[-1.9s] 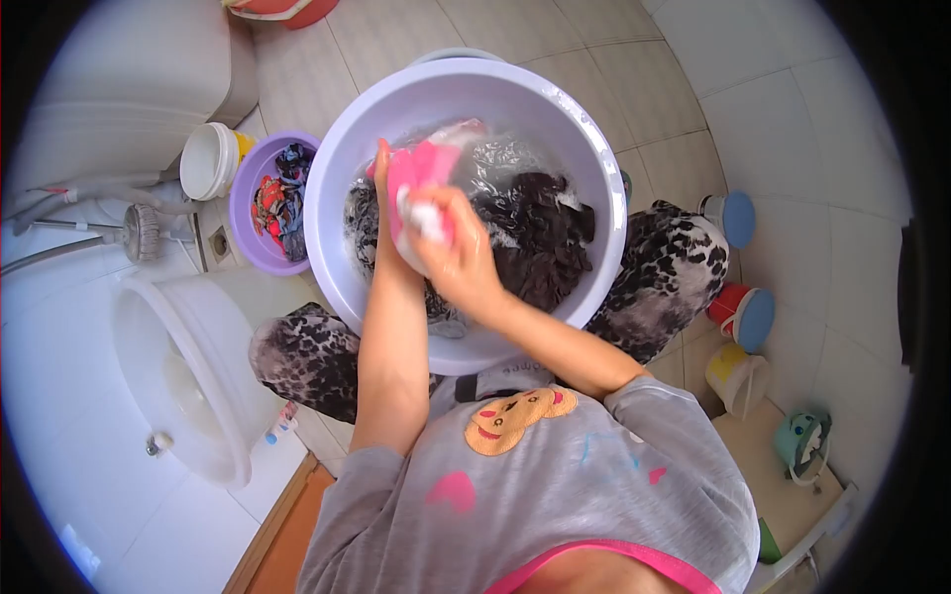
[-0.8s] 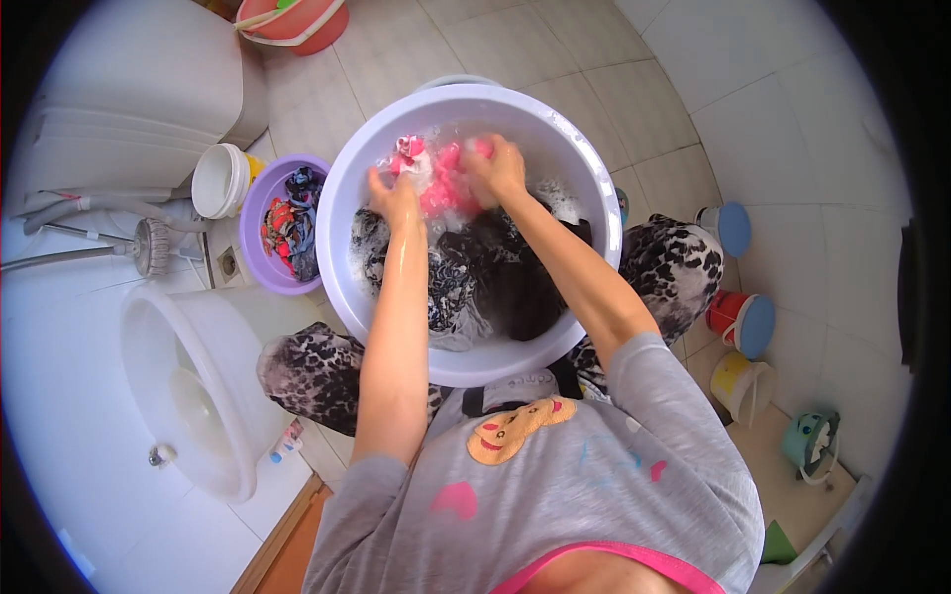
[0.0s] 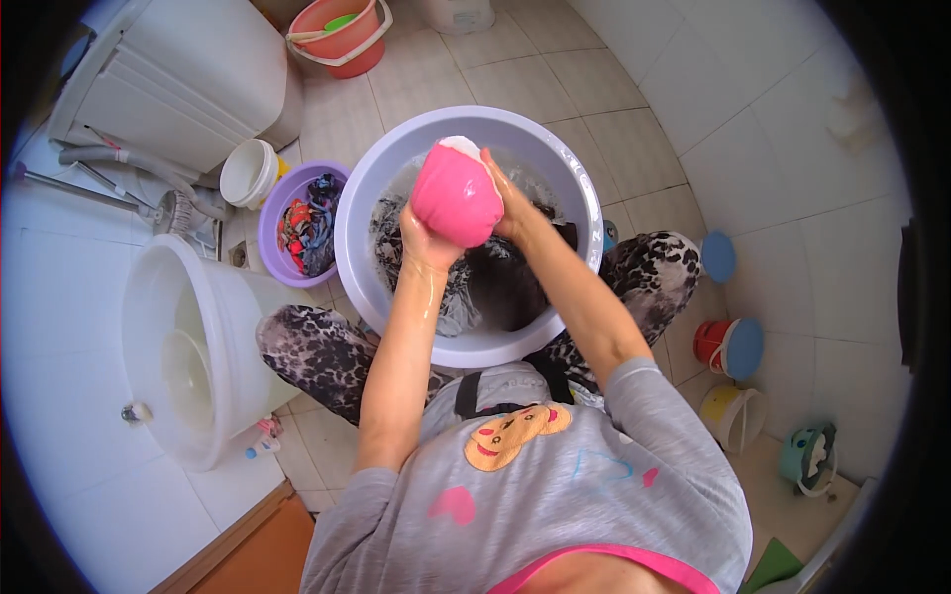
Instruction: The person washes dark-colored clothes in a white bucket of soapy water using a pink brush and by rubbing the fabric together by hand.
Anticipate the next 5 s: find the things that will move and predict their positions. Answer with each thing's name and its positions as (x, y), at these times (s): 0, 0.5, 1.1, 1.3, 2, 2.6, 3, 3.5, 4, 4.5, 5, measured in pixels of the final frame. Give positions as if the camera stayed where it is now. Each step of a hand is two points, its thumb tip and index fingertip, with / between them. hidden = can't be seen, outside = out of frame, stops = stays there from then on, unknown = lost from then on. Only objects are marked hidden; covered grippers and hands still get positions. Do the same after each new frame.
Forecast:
pink and white garment: (456, 193) (468, 224) (466, 214) (457, 205) (468, 252) (467, 285) (455, 299) (471, 311) (433, 243) (333, 208) (333, 208)
black and white patterned garment: (398, 252) (398, 252) (398, 252) (398, 252) (398, 252) (398, 252) (398, 252) (398, 252) (398, 252) (450, 203) (527, 136)
left hand: (425, 182)/(451, 165) (488, 235)/(479, 213) (475, 238)/(429, 190) (416, 207)/(406, 190) (513, 230)/(521, 212) (524, 320)/(532, 313) (518, 339)/(522, 332) (525, 347)/(522, 340) (388, 210)/(379, 204) (368, 175)/(367, 168) (448, 255)/(417, 224)
right hand: (483, 148)/(450, 159) (440, 177)/(446, 186) (482, 187)/(482, 188) (481, 182)/(482, 181) (465, 186)/(461, 195) (460, 260)/(466, 273) (458, 280)/(467, 292) (456, 297)/(466, 303) (456, 235)/(435, 208) (453, 249)/(449, 235) (582, 55)/(563, 57)

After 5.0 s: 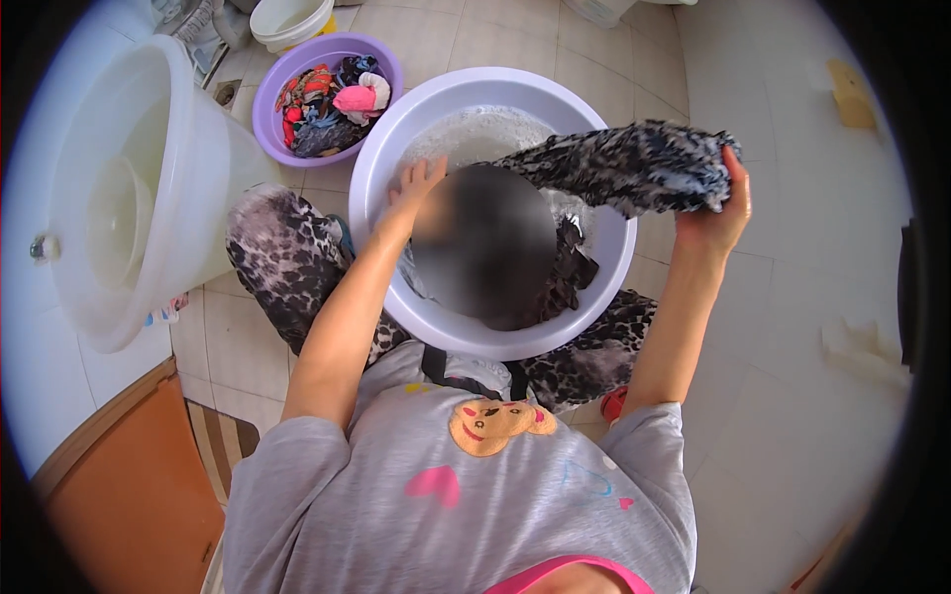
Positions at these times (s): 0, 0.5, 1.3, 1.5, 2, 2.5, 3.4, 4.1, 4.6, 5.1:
gray garment: hidden hidden (408, 250) (464, 226) (684, 163) (620, 83) (537, 173) (521, 206) (529, 191) (497, 167)
black and white patterned garment: (624, 166) (625, 131) (506, 169) (503, 168) (453, 191) (476, 236) (455, 228) (438, 265) (438, 263) (462, 260)
left hand: (454, 206)/(439, 159) (501, 179)/(511, 161) (493, 123)/(482, 105) (487, 137)/(484, 98) (502, 196)/(503, 187) (465, 253)/(468, 235) (459, 179)/(456, 157) (465, 214)/(445, 220) (464, 223)/(465, 213) (501, 138)/(523, 156)
right hand: (728, 155)/(711, 141) (714, 128)/(699, 114) (435, 266)/(430, 244) (479, 234)/(477, 215) (752, 168)/(742, 121) (662, 31)/(655, 26) (538, 179)/(555, 181) (544, 214)/(517, 209) (538, 208)/(556, 207) (489, 184)/(506, 167)

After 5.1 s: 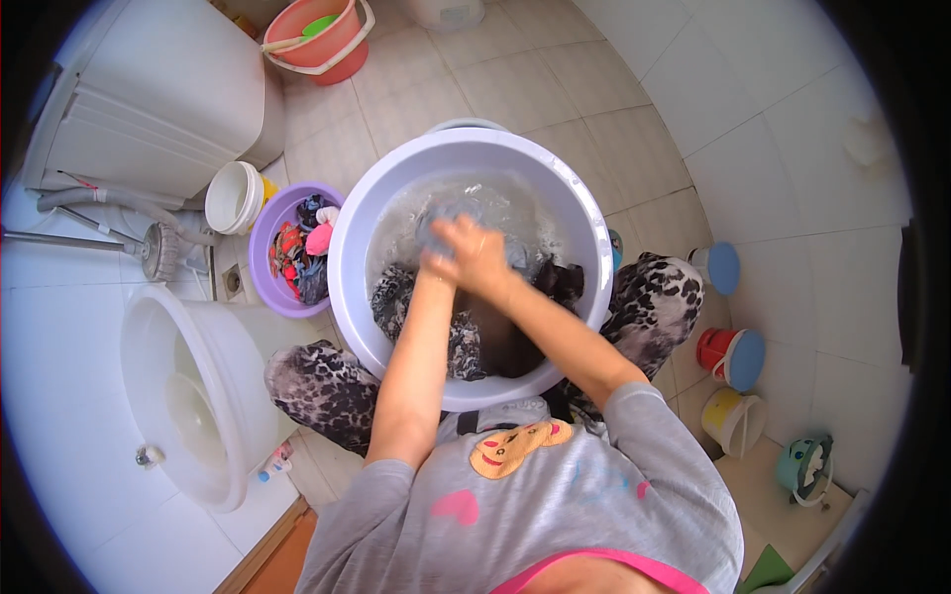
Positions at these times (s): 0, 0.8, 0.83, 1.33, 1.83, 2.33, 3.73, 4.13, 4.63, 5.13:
gray garment: (443, 232) (455, 226) (456, 220) (442, 222) (458, 212) (442, 233) (447, 232) (466, 235) (479, 241) (462, 221)
left hand: (436, 203)/(464, 203) (424, 220)/(403, 204) (425, 215)/(410, 209) (442, 197)/(460, 192) (433, 210)/(427, 204) (437, 197)/(442, 196) (431, 212)/(420, 207) (418, 234)/(417, 218) (450, 233)/(439, 213) (431, 174)/(434, 171)
right hand: (436, 254)/(441, 232) (487, 224)/(488, 200) (479, 226)/(484, 202) (436, 227)/(445, 219) (488, 198)/(498, 188) (445, 268)/(434, 244) (470, 206)/(477, 203) (510, 193)/(495, 209) (494, 238)/(494, 249) (499, 191)/(508, 201)

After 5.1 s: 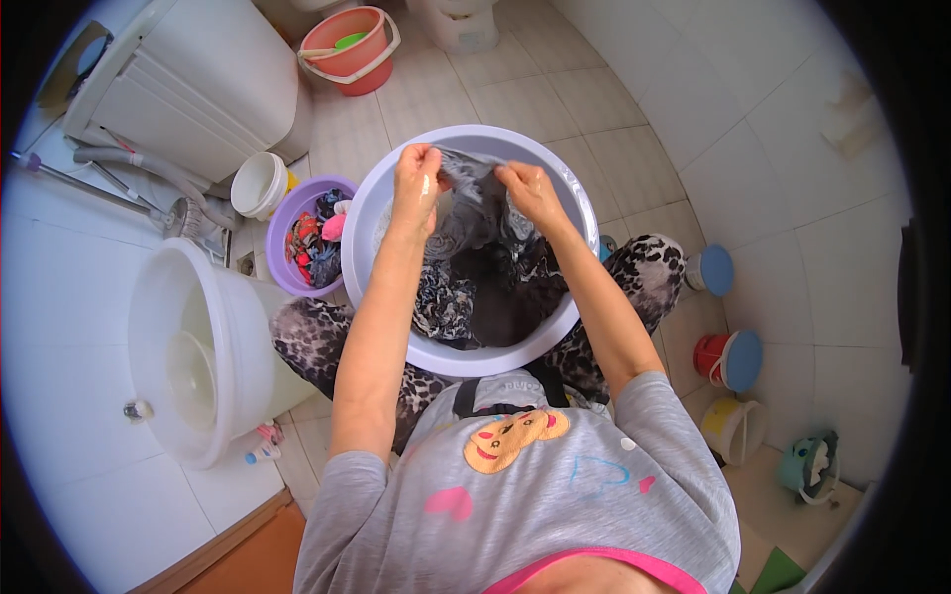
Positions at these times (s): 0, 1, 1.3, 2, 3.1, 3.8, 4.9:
gray garment: (465, 196) (449, 162) (451, 153) (463, 174) (407, 91) (473, 231) (454, 155)
left hand: (440, 151)/(443, 149) (301, 162)/(306, 152) (323, 144)/(327, 122) (287, 212)/(298, 207) outside (451, 233)/(448, 209) (430, 125)/(411, 109)
right hand: (498, 173)/(506, 184) (575, 130)/(560, 125) (543, 151)/(560, 132) (579, 82)/(579, 85) outside (471, 227)/(466, 214) (454, 76)/(460, 79)

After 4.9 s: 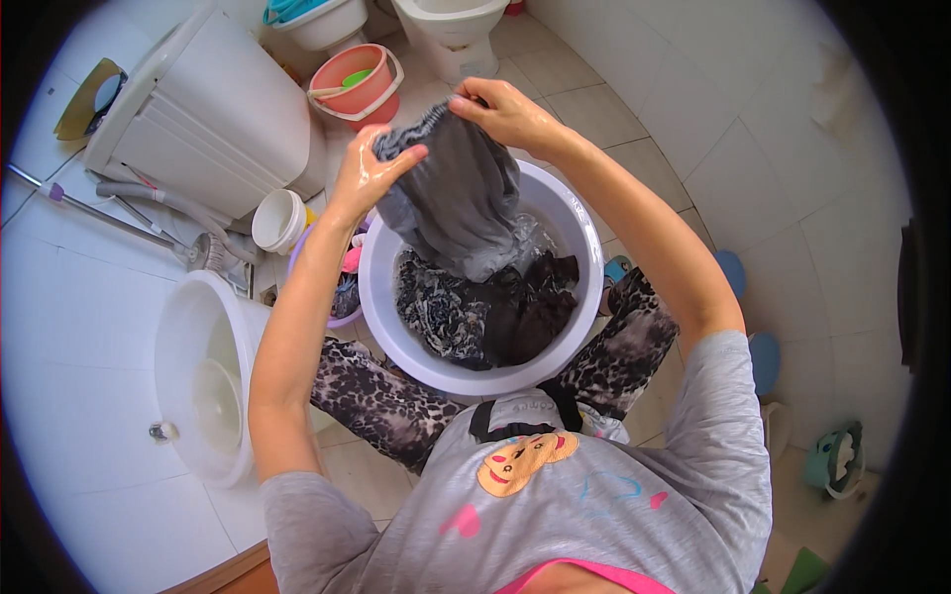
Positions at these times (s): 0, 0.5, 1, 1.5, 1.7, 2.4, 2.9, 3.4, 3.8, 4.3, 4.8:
gray garment: (453, 186) (428, 134) (399, 131) (463, 203) (464, 223) (450, 254) (478, 273) (474, 262) (490, 276) (483, 262) (491, 253)
left hand: (428, 159)/(410, 144) outside outside (467, 150)/(456, 135) (445, 176)/(430, 164) (447, 224)/(448, 229) (456, 224)/(470, 233) (453, 250)/(425, 242) (462, 287)/(458, 305) (457, 268)/(449, 276) (444, 237)/(423, 243)
right hand: (445, 109)/(452, 111) (377, 129)/(390, 55) (450, 255)/(450, 245) (487, 282)/(493, 235) (473, 255)/(479, 214) (445, 278)/(436, 258) (464, 227)/(469, 231) (493, 254)/(503, 234) (511, 272)/(525, 245) (503, 263)/(514, 238) (503, 263)/(504, 232)

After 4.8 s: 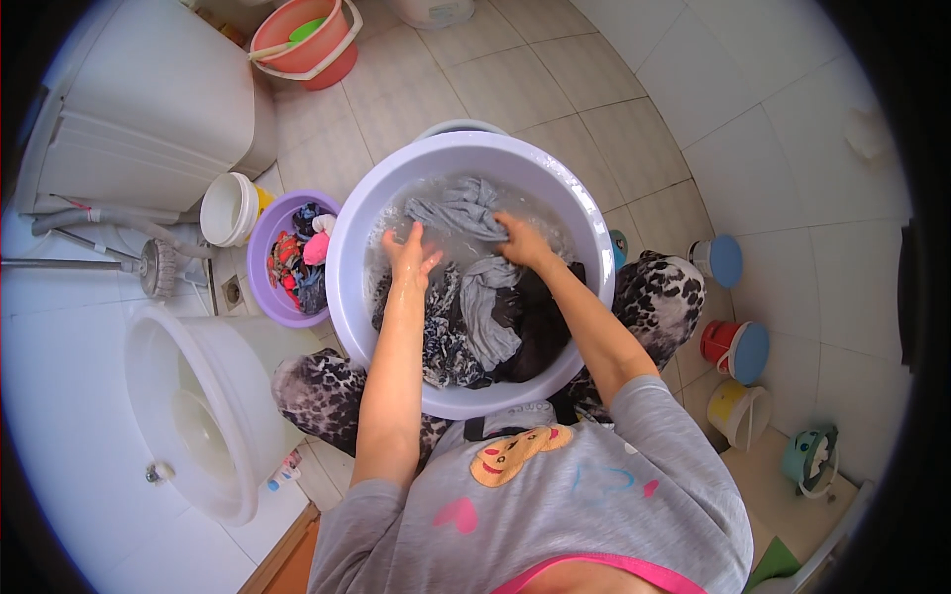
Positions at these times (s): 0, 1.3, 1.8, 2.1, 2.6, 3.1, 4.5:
gray garment: (473, 238) (466, 254) (447, 245) (448, 240) (463, 259) (453, 229) (450, 236)
left hand: (420, 224)/(396, 229) (423, 229)/(412, 217) (428, 205)/(447, 204) (426, 206)/(446, 209) (423, 235)/(403, 207) (432, 207)/(444, 201) (427, 209)/(449, 212)
right hand: (487, 249)/(487, 214) (481, 235)/(472, 215) (434, 256)/(438, 237) (446, 239)/(452, 232) (490, 246)/(471, 220) (442, 241)/(444, 211) (457, 248)/(458, 227)

